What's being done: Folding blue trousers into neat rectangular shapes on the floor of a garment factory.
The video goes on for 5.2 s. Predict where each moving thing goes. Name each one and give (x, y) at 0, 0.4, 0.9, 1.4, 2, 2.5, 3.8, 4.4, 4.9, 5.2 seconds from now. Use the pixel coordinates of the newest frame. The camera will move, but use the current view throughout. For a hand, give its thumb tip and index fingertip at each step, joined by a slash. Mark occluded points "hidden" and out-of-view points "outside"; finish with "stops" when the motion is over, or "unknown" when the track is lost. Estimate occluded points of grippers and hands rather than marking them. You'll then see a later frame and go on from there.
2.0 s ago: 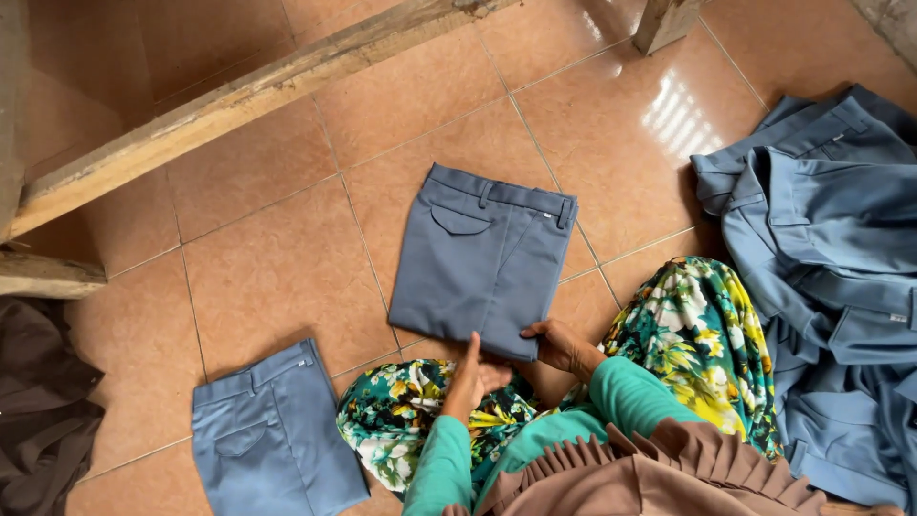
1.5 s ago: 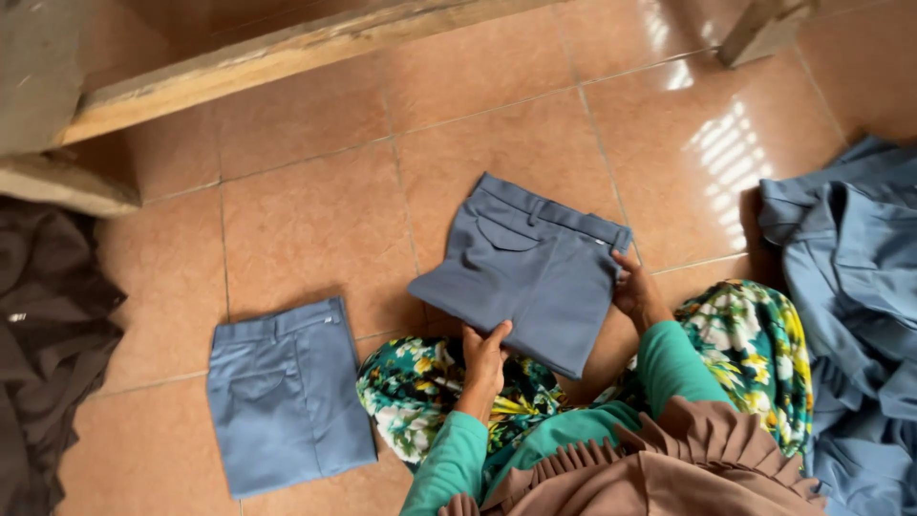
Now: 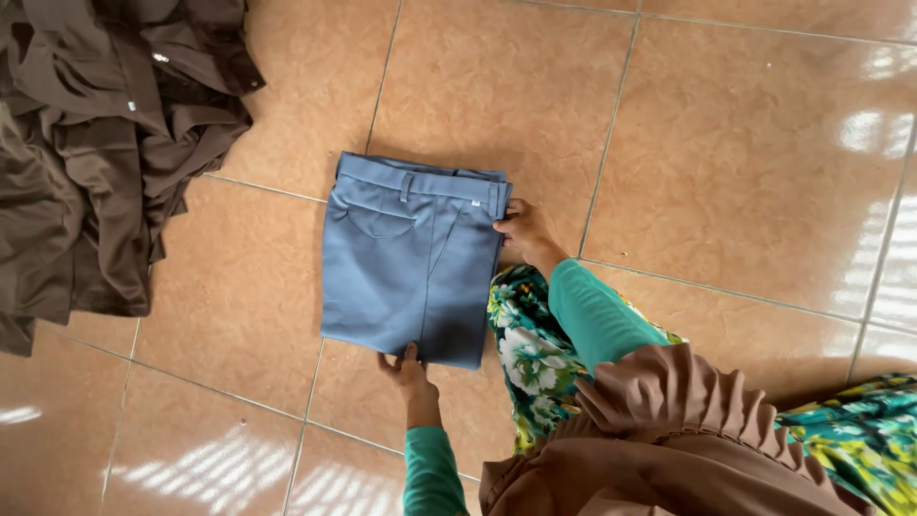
blue trousers: (413, 261) (604, 275) stops
left hand: (411, 340)/(375, 347) (443, 252)/(412, 232) (503, 221)/(476, 197) (611, 224)/(591, 194) (766, 277)/(758, 236) outside outside outside outside outside
right hand: (491, 224)/(501, 204) (490, 216)/(500, 178) (541, 218)/(562, 181) (652, 239)/(683, 207) (828, 304)/(875, 291) outside outside outside outside outside

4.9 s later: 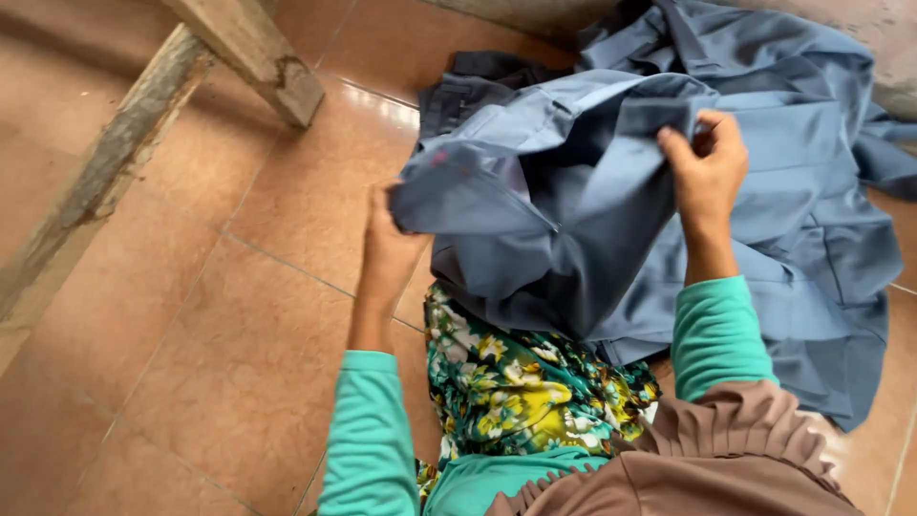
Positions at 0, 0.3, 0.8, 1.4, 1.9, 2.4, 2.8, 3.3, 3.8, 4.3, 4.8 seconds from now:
blue trousers: (573, 222) (523, 234) (528, 280) (509, 295) (488, 307) (485, 332) (422, 346) (343, 416) (333, 410) stops
left hand: (437, 236)/(413, 188) (343, 246)/(333, 240) (248, 319)/(234, 301) (278, 369)/(263, 360) (269, 398)/(287, 403) (273, 400)/(293, 407) (201, 504)/(237, 502) outside (331, 473)/(375, 465) (366, 468)/(365, 479) (300, 479)/(328, 460)
right hand: (659, 136)/(683, 122) (496, 70)/(510, 46) (302, 358)/(276, 305) (340, 289)/(324, 279) (374, 389)/(354, 380) (394, 392)/(352, 378) (379, 417)/(338, 408) (377, 438)/(344, 435) (370, 415)/(352, 409) (357, 361)/(345, 365) (400, 434)/(381, 411)

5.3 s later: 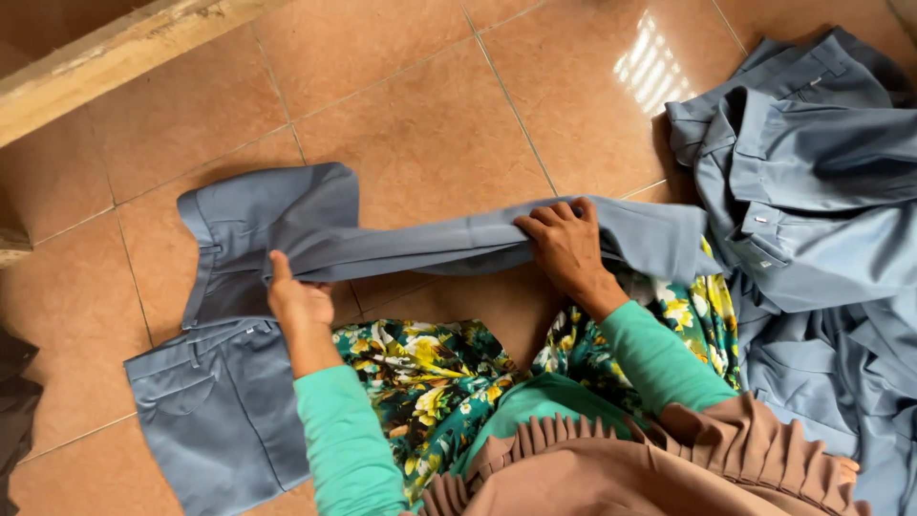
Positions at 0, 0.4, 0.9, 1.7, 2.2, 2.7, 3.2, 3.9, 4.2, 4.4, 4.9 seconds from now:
blue trousers: (430, 244) (374, 241) (382, 198) (385, 220) (382, 221) (385, 229) (453, 215) (371, 223) (375, 223) (378, 218) (497, 179)
left hand: (267, 252)/(282, 260) (176, 242)/(208, 242) (207, 272)/(231, 280) (423, 279)/(416, 256) (418, 279)/(414, 256) (428, 279)/(416, 259) (574, 262)/(562, 243) (382, 256)/(369, 260) (378, 271)/(358, 255) (387, 270)/(365, 252) (383, 235)/(368, 238)
right hand: (532, 228)/(519, 221) (529, 176)/(520, 179) (559, 199)/(534, 195) (545, 181)/(553, 169) (558, 187)/(571, 159) (553, 191)/(569, 174) (696, 121)/(732, 44) (537, 206)/(546, 180) (542, 221)/(558, 197) (526, 222)/(538, 201) (461, 216)/(473, 185)

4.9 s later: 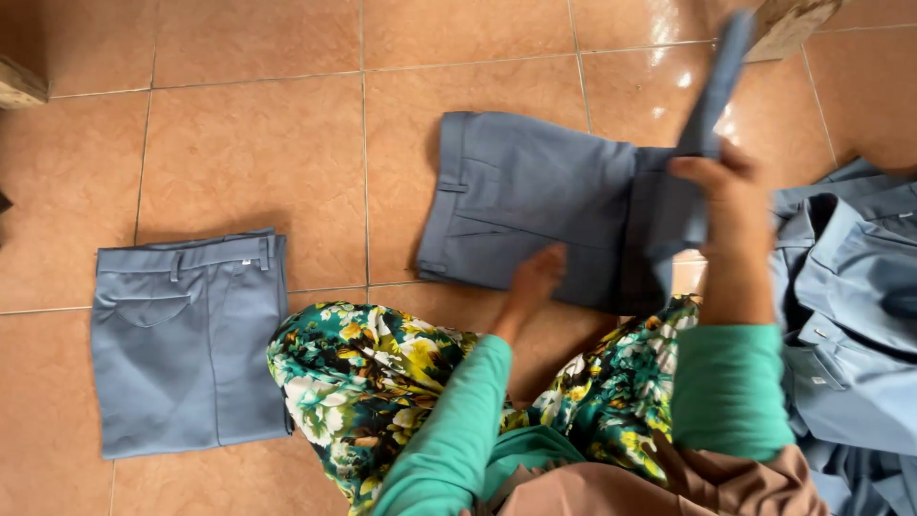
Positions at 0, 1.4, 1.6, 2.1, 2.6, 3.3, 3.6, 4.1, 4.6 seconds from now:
blue trousers: (587, 215) (510, 244) (485, 247) (540, 224) (526, 240) (257, 286) (184, 350) (201, 359) (218, 320)
left hand: (452, 229)/(430, 226) (440, 290)/(439, 278) (451, 259)/(448, 238) (544, 300)/(537, 331) (505, 305)/(484, 296) (244, 364)/(213, 351) (209, 442)/(192, 445) (241, 450)/(185, 488) (267, 304)/(221, 301)
right hand: (539, 238)/(557, 212) (559, 328)/(549, 274) (560, 332)/(543, 293) (558, 308)/(566, 296) (573, 284)/(574, 285) (393, 162)/(400, 135) (280, 253)/(294, 230) (285, 276)/(301, 243) (307, 260)/(290, 222)

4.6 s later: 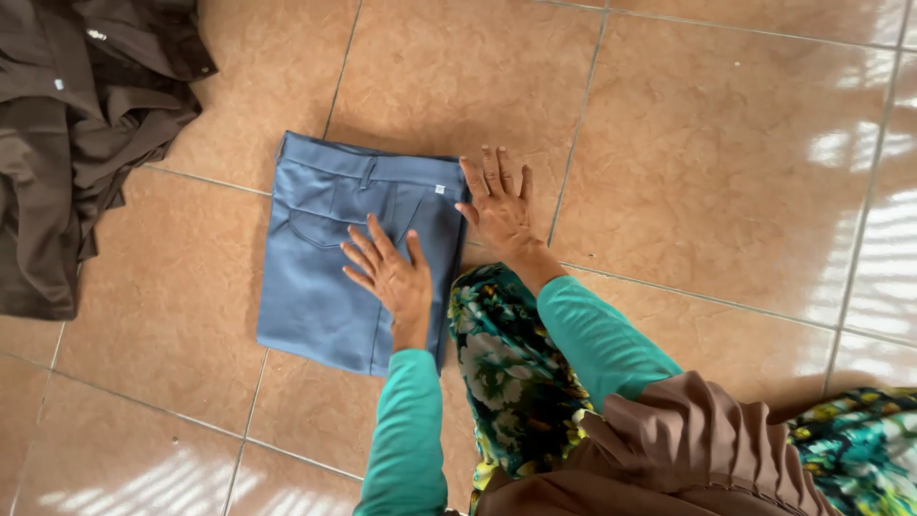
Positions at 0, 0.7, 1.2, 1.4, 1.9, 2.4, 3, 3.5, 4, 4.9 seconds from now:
blue trousers: outside outside outside outside outside outside outside outside outside (897, 454)
left hand: (412, 236)/(369, 219) (562, 202)/(532, 172) (767, 281)/(759, 234) (916, 357)/outside outside outside outside outside outside (854, 278)/(873, 258)
right hand: (460, 201)/(463, 156) (616, 214)/(648, 175) (815, 308)/(873, 292) outside outside outside outside outside outside (913, 474)/outside

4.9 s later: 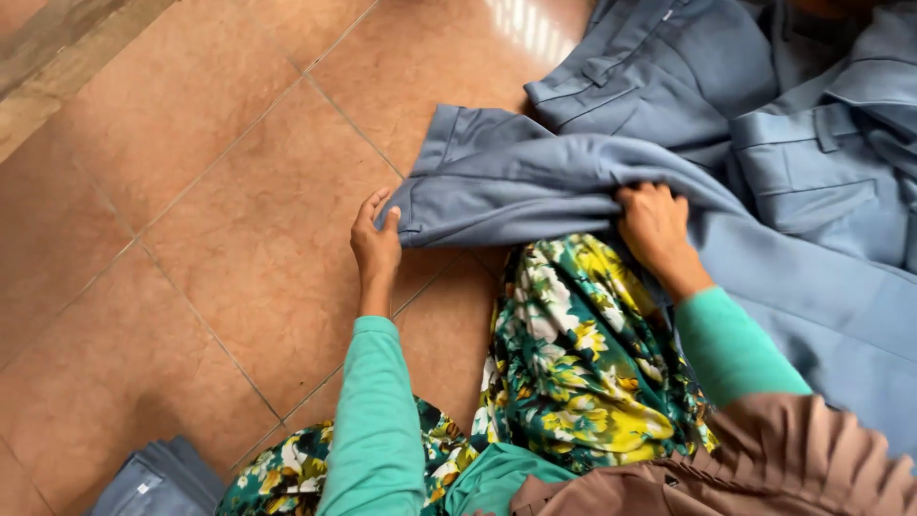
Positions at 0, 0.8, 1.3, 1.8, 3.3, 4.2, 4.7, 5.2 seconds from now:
blue trousers: (638, 193) (412, 248) (383, 268) (354, 287) (321, 303) (328, 303) (357, 268) (350, 277)
left hand: (394, 209)/(384, 188) (150, 437)/(144, 431) (227, 378)/(281, 393) (219, 358)/(245, 350) (337, 372)/(334, 360) (342, 371)/(336, 352) (389, 313)/(370, 286) (457, 253)/(453, 233)
right hand: (624, 219)/(620, 208) (348, 305)/(340, 306) (339, 321)/(332, 312) (429, 276)/(425, 276) (469, 226)/(493, 202) (473, 223)/(494, 205) (489, 172)/(486, 154) (427, 169)/(430, 132)

